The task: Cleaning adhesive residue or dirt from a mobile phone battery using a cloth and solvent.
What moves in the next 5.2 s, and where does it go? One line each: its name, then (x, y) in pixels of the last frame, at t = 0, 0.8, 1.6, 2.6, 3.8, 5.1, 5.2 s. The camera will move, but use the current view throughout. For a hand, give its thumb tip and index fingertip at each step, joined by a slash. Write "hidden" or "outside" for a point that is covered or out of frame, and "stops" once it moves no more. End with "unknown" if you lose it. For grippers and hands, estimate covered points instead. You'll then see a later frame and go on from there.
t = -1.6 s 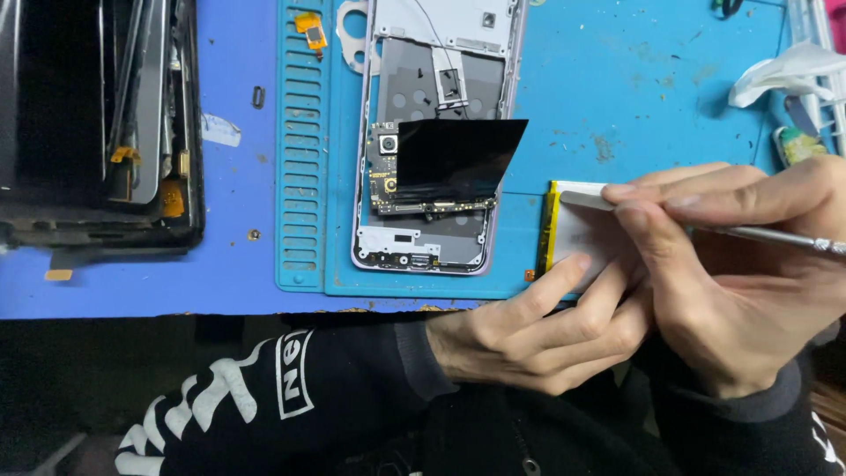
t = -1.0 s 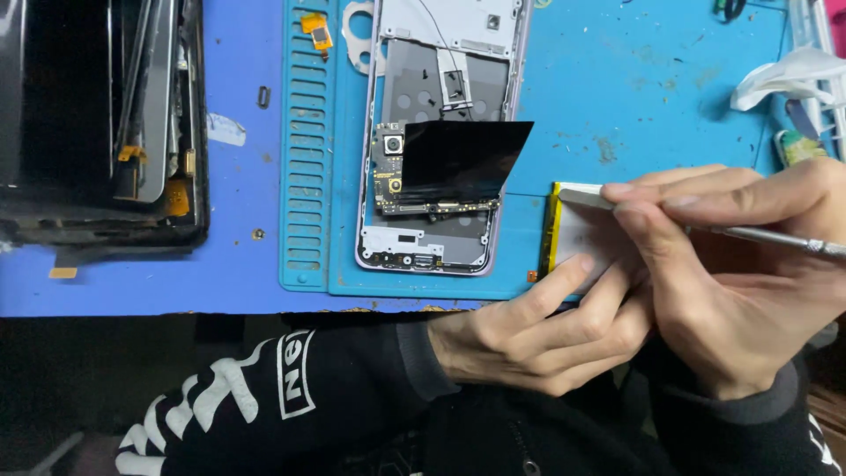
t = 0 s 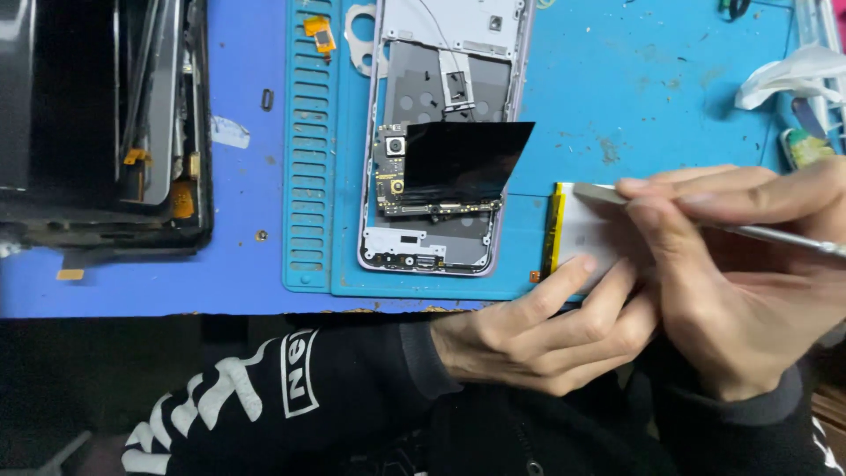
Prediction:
metal spatula tool: (753, 231) (799, 226) (776, 231) (764, 232) (754, 232) (800, 234) (820, 238)
left hand: (614, 325)/(626, 284) (612, 324)/(645, 278) (618, 328)/(634, 285) (615, 325)/(630, 283) (618, 326)/(632, 284) (627, 322)/(668, 284) (626, 325)/(669, 285)
right hand: (660, 203)/(707, 211) (695, 187)/(707, 201) (670, 201)/(708, 211) (669, 197)/(712, 213) (668, 203)/(701, 215) (714, 201)/(738, 219) (727, 208)/(741, 220)

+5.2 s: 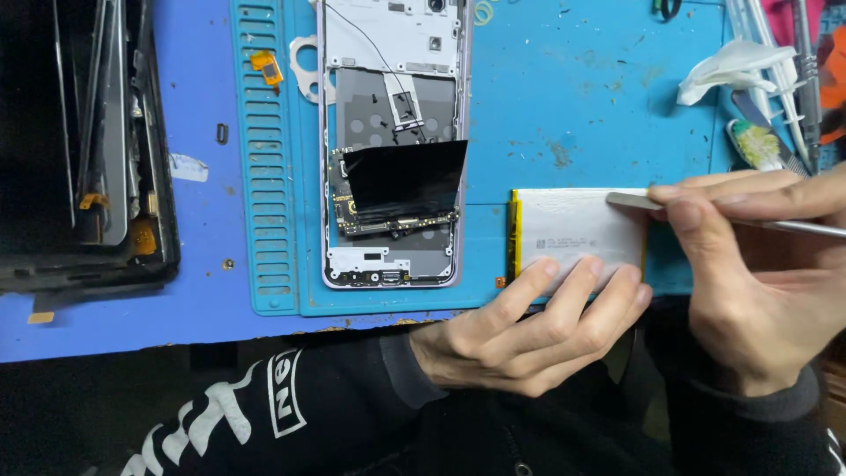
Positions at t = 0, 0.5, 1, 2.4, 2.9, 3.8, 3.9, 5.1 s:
metal spatula tool: (780, 225) (779, 223) (800, 227) (730, 142) stops
left hand: (596, 322)/(632, 280) (594, 317)/(637, 278) (601, 322)/(648, 282) outside outside unknown
right hand: (685, 201)/(700, 212) (695, 191)/(715, 208) (716, 209)/(737, 222) unknown

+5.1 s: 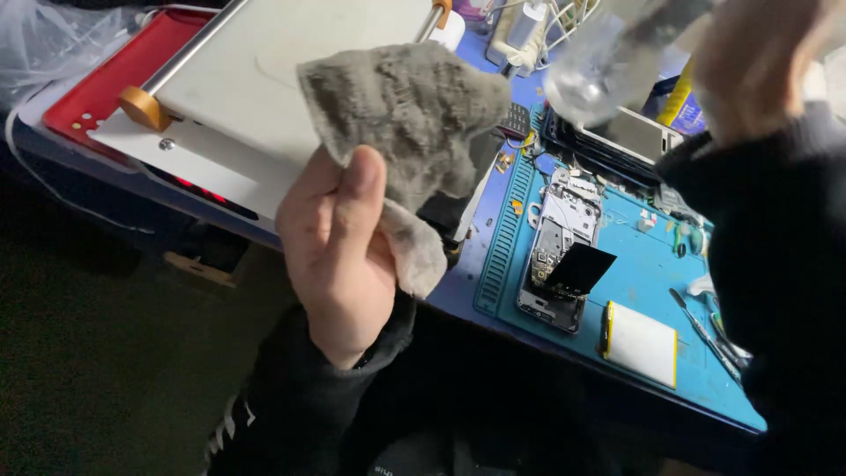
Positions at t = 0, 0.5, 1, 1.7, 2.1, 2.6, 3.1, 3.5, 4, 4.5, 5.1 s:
grey cloth: (403, 132) (399, 122) (514, 201) (591, 341) (668, 332) (734, 382) (707, 327) (661, 329) (678, 335) (658, 342) (663, 324)
clear plastic solvent bottle: (611, 56) (539, 48) (459, 40) hidden hidden hidden hidden hidden hidden hidden hidden
left hand: (361, 167)/(401, 135) (414, 165)/(408, 142) (505, 229)/(521, 219) (611, 286)/(595, 255) (667, 328)/(639, 283) (686, 391)/(702, 372) (658, 357)/(675, 341) (650, 361)/(667, 340) (649, 364)/(665, 346) stops

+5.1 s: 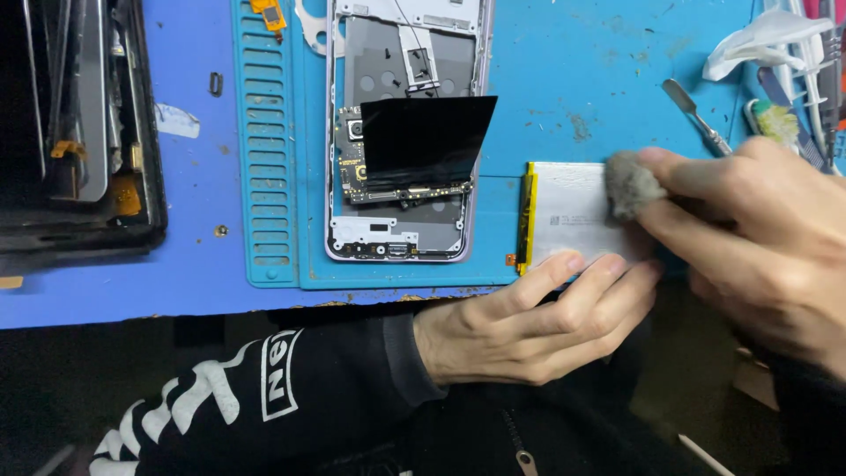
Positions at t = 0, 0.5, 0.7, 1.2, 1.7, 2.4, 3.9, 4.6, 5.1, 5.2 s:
grey cloth: (634, 186) (611, 184) (632, 175) (588, 189) (577, 170) (570, 194) (588, 198) (614, 205) (557, 186) (629, 185)
left hand: (592, 319)/(625, 283) (589, 322)/(622, 292) (588, 317)/(623, 293) (584, 330)/(617, 305) (572, 338)/(584, 310) (579, 337)/(603, 294) (587, 339)/(606, 298) (584, 333)/(605, 297) (582, 332)/(592, 300) (587, 329)/(601, 294)
right hand: (686, 259)/(638, 206) (683, 263)/(627, 205) (675, 245)/(632, 195) (643, 250)/(588, 204) (629, 235)/(582, 196) (623, 247)/(574, 198) (633, 244)/(590, 205) (673, 259)/(608, 203) (658, 241)/(606, 195) (685, 247)/(622, 196)

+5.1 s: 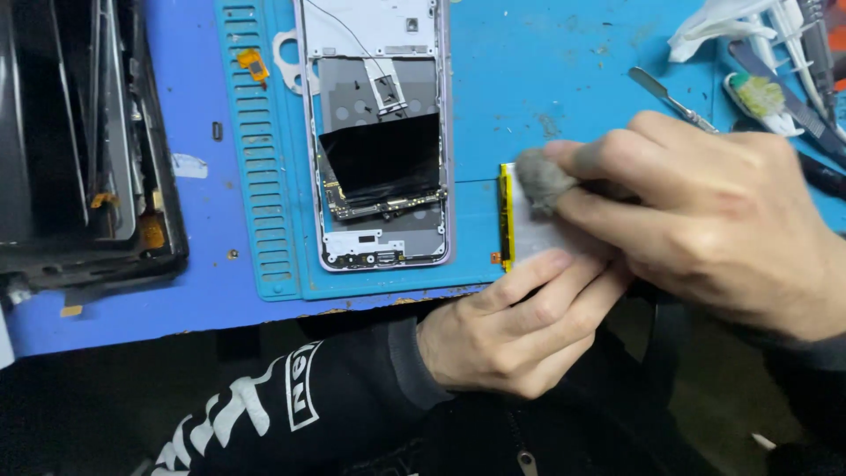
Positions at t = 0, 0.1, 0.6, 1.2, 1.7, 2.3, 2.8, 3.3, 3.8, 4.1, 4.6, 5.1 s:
grey cloth: (545, 181) (615, 176) (575, 187) (583, 208) (531, 224) (538, 207) (560, 195) (573, 205) (600, 202) (607, 188) (613, 194) (591, 201)
left hand: (572, 325)/(582, 293) (576, 321)/(590, 286) (576, 328)/(584, 290) (577, 325)/(604, 288) (575, 333)/(602, 293) (574, 334)/(595, 298) (569, 330)/(594, 291) (569, 327)/(599, 288) stops
right hand: (648, 231)/(592, 188) (676, 237)/(608, 188) (657, 247)/(603, 202) (645, 254)/(579, 203) (603, 256)/(559, 210) (598, 254)/(556, 215) (606, 247)/(565, 206) (618, 259)/(566, 211) (653, 251)/(586, 205) (653, 249)/(599, 209) (663, 250)/(604, 214) (659, 256)/(617, 217)

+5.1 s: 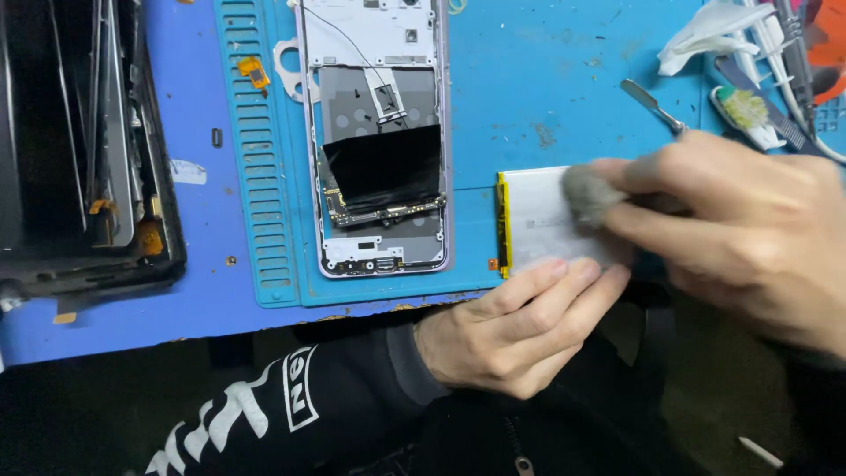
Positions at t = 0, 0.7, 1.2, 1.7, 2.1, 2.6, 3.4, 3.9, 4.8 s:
grey cloth: (591, 194) (635, 189) (808, 94) outside outside outside hidden hidden hidden
white wipe: (711, 36) (711, 36) (711, 36) (711, 36) (711, 36) (711, 36) (626, 177) (636, 169) (592, 165)
left hand: (574, 323)/(600, 278) (574, 322)/(601, 277) (570, 321)/(593, 303) (579, 320)/(600, 303) (590, 318)/(609, 304) (579, 319)/(596, 305) (562, 323)/(592, 292) stops
right hand: (660, 249)/(617, 211) (671, 232)/(648, 207) unknown

